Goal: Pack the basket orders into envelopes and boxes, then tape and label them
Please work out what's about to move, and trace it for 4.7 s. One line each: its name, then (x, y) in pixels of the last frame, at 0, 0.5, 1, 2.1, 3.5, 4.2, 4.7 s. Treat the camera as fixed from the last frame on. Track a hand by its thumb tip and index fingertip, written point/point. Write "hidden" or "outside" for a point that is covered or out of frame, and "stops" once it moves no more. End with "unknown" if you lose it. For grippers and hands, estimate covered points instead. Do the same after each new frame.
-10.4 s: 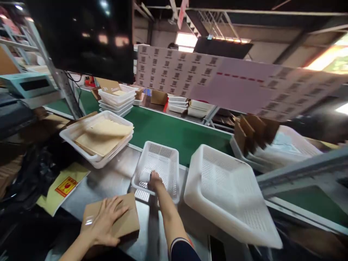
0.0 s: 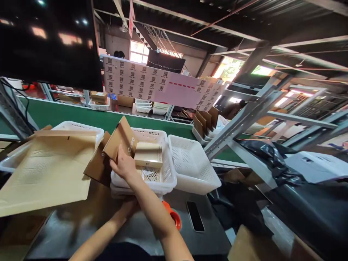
orange tape dispenser: (172, 216) (172, 216) (172, 216) (172, 216) hidden (134, 230) (136, 232)
narrow brown cardboard box: (121, 141) (170, 131) (160, 225) (128, 233) (131, 232) (124, 236) (129, 229)
right hand: (110, 161)/(118, 145) (182, 163)/(185, 160) (224, 251)/(211, 237) (142, 230)/(146, 209) unknown

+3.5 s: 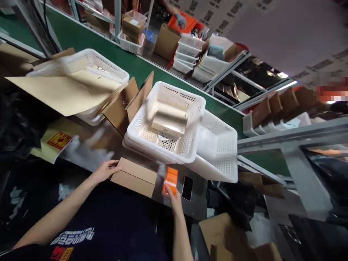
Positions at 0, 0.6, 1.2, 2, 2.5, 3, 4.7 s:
orange tape dispenser: hidden (138, 181) (140, 183) (141, 181) hidden hidden (166, 182)
narrow brown cardboard box: (134, 177) (127, 177) (134, 176) (129, 177) (130, 176) (139, 183) (129, 174)
left hand: (123, 167)/(123, 162) (125, 166)/(124, 162) (129, 168)/(126, 175) (111, 162)/(109, 168) (111, 172)/(118, 164) (123, 179)/(126, 163) (150, 192)/(148, 187)

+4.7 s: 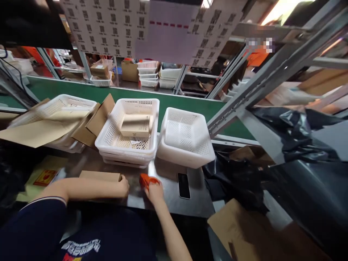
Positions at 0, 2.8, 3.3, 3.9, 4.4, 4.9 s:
narrow brown cardboard box: (101, 181) (105, 190) (110, 184) (111, 187) (110, 192) (110, 187)
cream product box: (135, 126) (135, 126) (111, 183) (108, 189) (108, 189) hidden
left hand: (135, 200)/(133, 194) (87, 183)/(92, 166) (102, 189)/(109, 173) (104, 184)/(103, 171) (88, 198)/(98, 187) (96, 185)/(98, 182)
right hand: (146, 186)/(149, 186) (131, 178)/(135, 169) (122, 195)/(133, 173) (119, 187)/(128, 173) (131, 200)/(124, 187) (132, 185)/(140, 176)

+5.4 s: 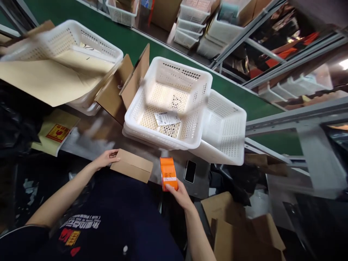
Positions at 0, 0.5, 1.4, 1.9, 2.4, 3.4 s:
orange tape dispenser: (169, 174) (134, 170) (131, 169) (130, 168) (131, 169) (144, 175)
narrow brown cardboard box: (132, 165) (129, 164) (127, 164) (126, 163) (127, 163) (123, 159)
left hand: (122, 159)/(123, 152) (121, 157)/(120, 149) (107, 148)/(104, 152) (116, 155)/(117, 156) (112, 158)/(119, 153) (125, 176)/(133, 166)
right hand: (165, 181)/(163, 177) (133, 179)/(134, 177) unknown

